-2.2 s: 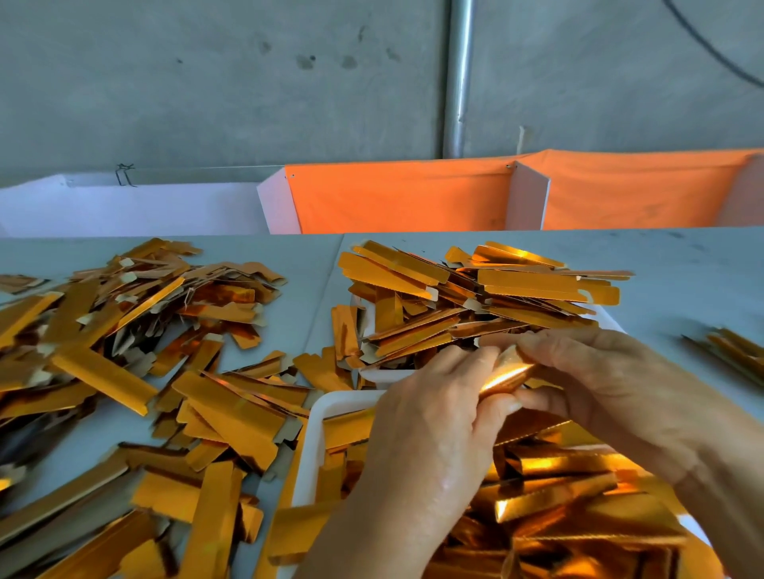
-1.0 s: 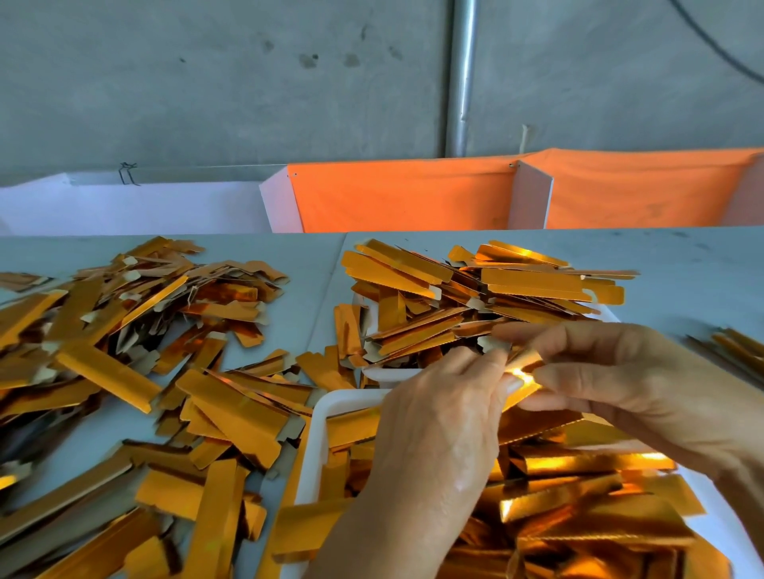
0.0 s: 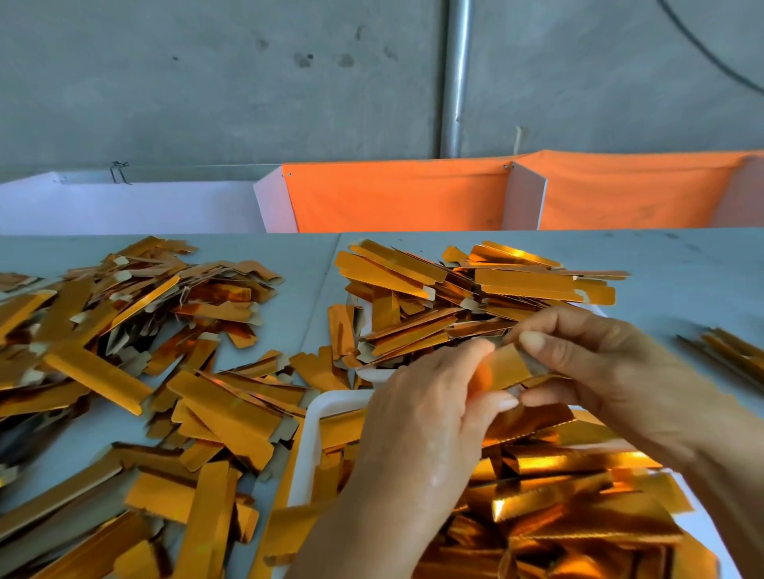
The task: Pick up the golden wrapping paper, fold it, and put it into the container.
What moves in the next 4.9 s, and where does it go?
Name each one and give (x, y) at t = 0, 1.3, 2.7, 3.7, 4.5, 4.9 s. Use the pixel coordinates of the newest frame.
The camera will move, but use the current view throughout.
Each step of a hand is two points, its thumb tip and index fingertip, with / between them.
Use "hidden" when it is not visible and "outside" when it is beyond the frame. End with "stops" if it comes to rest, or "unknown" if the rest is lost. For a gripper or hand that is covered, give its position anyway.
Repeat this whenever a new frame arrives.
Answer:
golden foil paper box: (501, 369) (492, 379) (496, 384) (508, 388) (513, 379) (496, 392)
left hand: (535, 384)/(516, 325) (519, 401)/(516, 353) (521, 397)/(517, 338) (522, 396)/(521, 325) (536, 389)/(537, 329) (535, 414)/(493, 289)
right hand: (528, 346)/(506, 350) (538, 358)/(504, 357) (513, 391)/(504, 367) (526, 388)/(510, 368) (547, 375)/(509, 350) (515, 382)/(505, 364)

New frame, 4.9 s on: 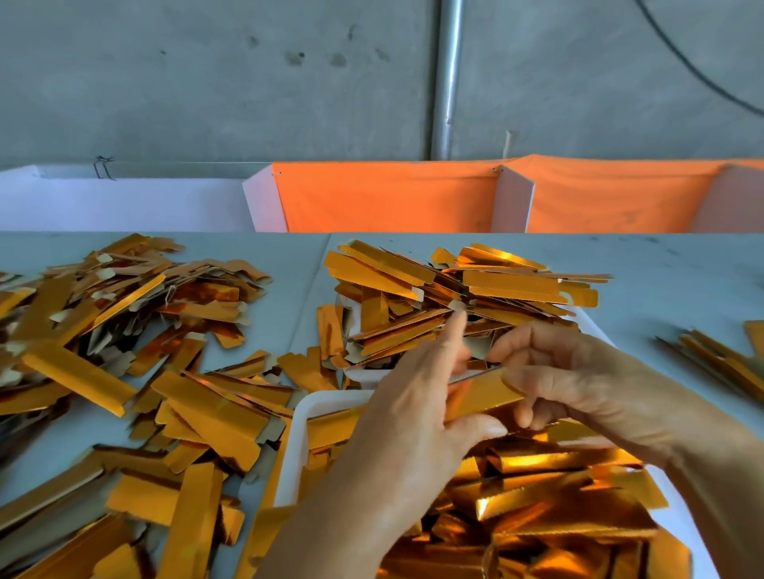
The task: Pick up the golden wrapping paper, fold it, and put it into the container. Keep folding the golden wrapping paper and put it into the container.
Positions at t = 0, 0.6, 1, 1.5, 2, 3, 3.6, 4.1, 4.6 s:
golden foil paper box: (480, 393) (480, 378) (482, 372) (486, 387) (510, 452) (508, 462) stops
golden foil paper box: hidden hidden hidden hidden (536, 363) (544, 368) (554, 292) (489, 315) (466, 332)
left hand: (518, 414)/(478, 292) (489, 398)/(491, 346) (499, 403)/(516, 336) (480, 393)/(496, 364) (475, 360)/(477, 345) (426, 348)/(436, 336) (441, 352)/(450, 331) (470, 370)/(476, 308) (475, 369)/(431, 286)
right hand: (498, 383)/(489, 365) (556, 386)/(518, 365) (559, 385)/(522, 362) (563, 391)/(527, 366) (567, 413)/(554, 408) (545, 362)/(524, 367) (558, 305)/(550, 292) (467, 344)/(451, 325) (493, 312)/(521, 289)

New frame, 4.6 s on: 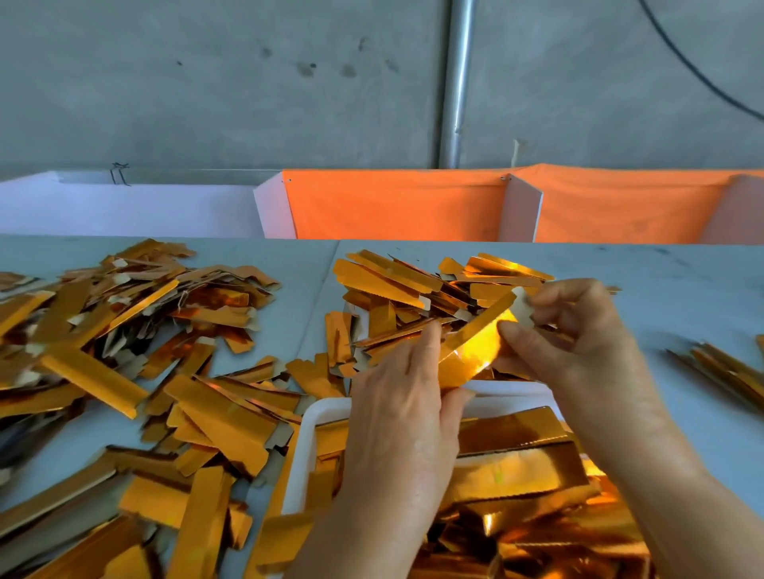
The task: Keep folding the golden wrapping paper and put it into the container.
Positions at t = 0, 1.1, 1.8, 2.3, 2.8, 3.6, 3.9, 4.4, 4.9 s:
golden foil paper box: (475, 343) (483, 374) (497, 369) (493, 382) (483, 393) (501, 385) (483, 362) (468, 352) (470, 360)
left hand: (483, 379)/(440, 296) (493, 393)/(469, 328) (508, 400)/(481, 348) (490, 383)/(486, 387) (473, 376)/(479, 370) (544, 415)/(498, 347) (508, 391)/(489, 339) (496, 382)/(493, 335) (500, 395)/(498, 345)
right hand: (501, 322)/(529, 300) (500, 378)/(474, 376) (507, 387)/(480, 373) (509, 368)/(513, 372) (499, 369)/(488, 320) (497, 365)/(485, 363) (523, 343)/(496, 342) (529, 362)/(507, 344) (516, 376)/(515, 367)

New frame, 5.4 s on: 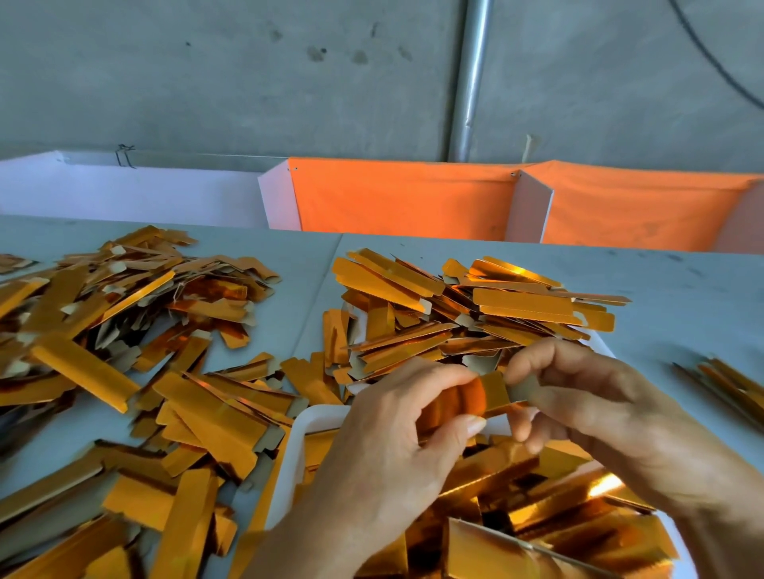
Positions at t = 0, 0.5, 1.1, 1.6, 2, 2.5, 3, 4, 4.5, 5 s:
golden foil paper box: (469, 400) (475, 407) (471, 407) (471, 402) (470, 402) (471, 406) (488, 399) (475, 349) (467, 365) (471, 393)
left hand: (494, 419)/(495, 365) (494, 426)/(493, 361) (490, 422)/(493, 363) (475, 407)/(488, 361) (476, 407)/(489, 361) (473, 411)/(486, 356) (483, 405)/(495, 359) (495, 400)/(484, 331) (472, 383)/(493, 326) (528, 449)/(502, 340)
right hand: (523, 413)/(504, 393) (498, 419)/(491, 391) (494, 413)/(488, 394) (497, 406)/(485, 391) (494, 408)/(479, 386) (484, 404)/(479, 386) (523, 394)/(488, 377) (523, 433)/(491, 390) (541, 342)/(507, 312) (517, 371)/(497, 359)

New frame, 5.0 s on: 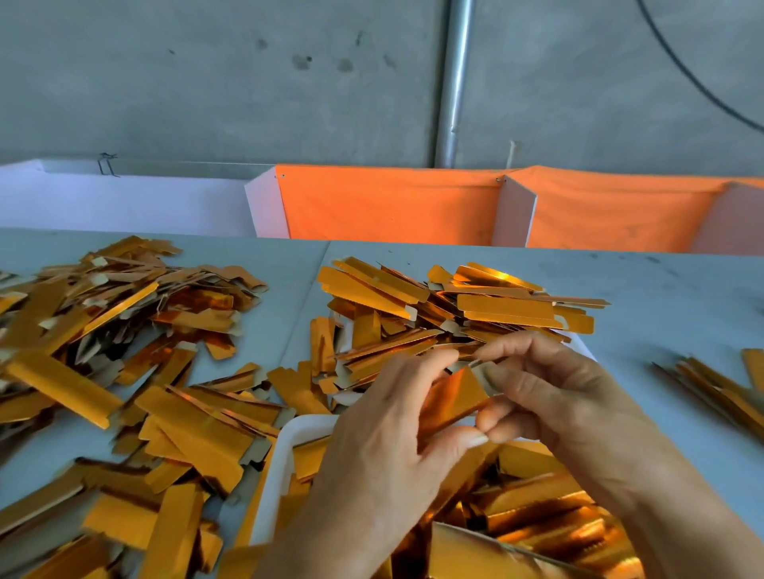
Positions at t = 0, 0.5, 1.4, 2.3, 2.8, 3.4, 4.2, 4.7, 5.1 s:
golden foil paper box: (451, 400) (434, 399) (446, 415) (450, 423) (447, 416) (445, 413) (417, 409) (411, 469) (411, 469)
left hand: (504, 454)/(480, 348) (460, 423)/(461, 373) (479, 440)/(479, 379) (478, 442)/(482, 388) (478, 444)/(472, 389) (475, 435)/(468, 398) (446, 425)/(440, 397) (397, 369)/(373, 400) (402, 374)/(392, 387)
right hand: (495, 377)/(476, 366) (485, 392)/(472, 379) (464, 420)/(480, 406) (471, 426)/(473, 412) (485, 424)/(470, 400) (486, 411)/(465, 392) (486, 383)/(457, 374) (538, 350)/(524, 355) (505, 344)/(488, 350)

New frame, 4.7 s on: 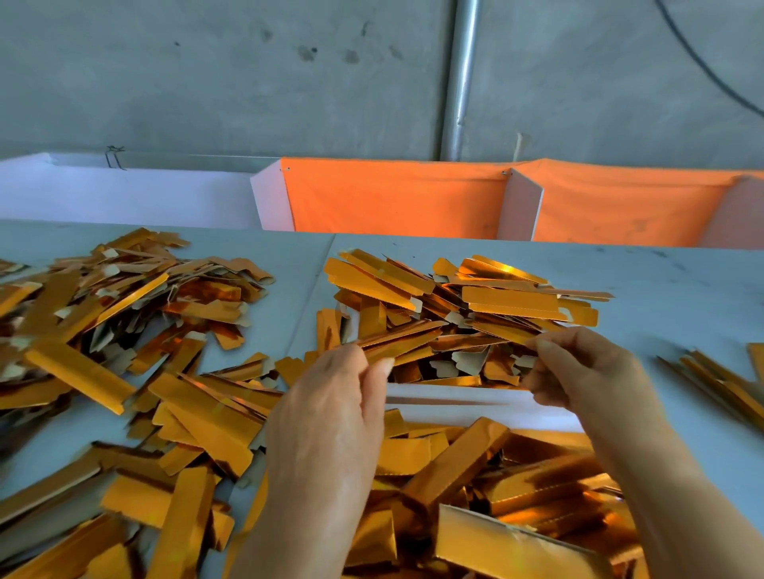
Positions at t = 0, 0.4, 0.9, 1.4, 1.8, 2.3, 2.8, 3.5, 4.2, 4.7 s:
golden foil paper box blank: (395, 333) (395, 333) (387, 336) (388, 336) (426, 314) (462, 365) (454, 369) (451, 374) (455, 388) (459, 393)
left hand: (403, 357)/(380, 387) (408, 363)/(398, 376) (408, 364)/(403, 381) (407, 360)/(403, 383) (410, 358)/(401, 308) (465, 402)/(445, 352) (471, 402)/(472, 367) (465, 399)/(472, 338) (468, 423)/(472, 366) (483, 422)/(489, 354)
right hand: (542, 341)/(528, 346) (509, 335)/(492, 341) (430, 335)/(410, 311) (418, 337)/(412, 325) (491, 304)/(496, 314) (489, 359)/(472, 351) (486, 368)/(474, 356) (495, 401)/(482, 369) (490, 377)/(475, 374) (485, 400)/(477, 381)

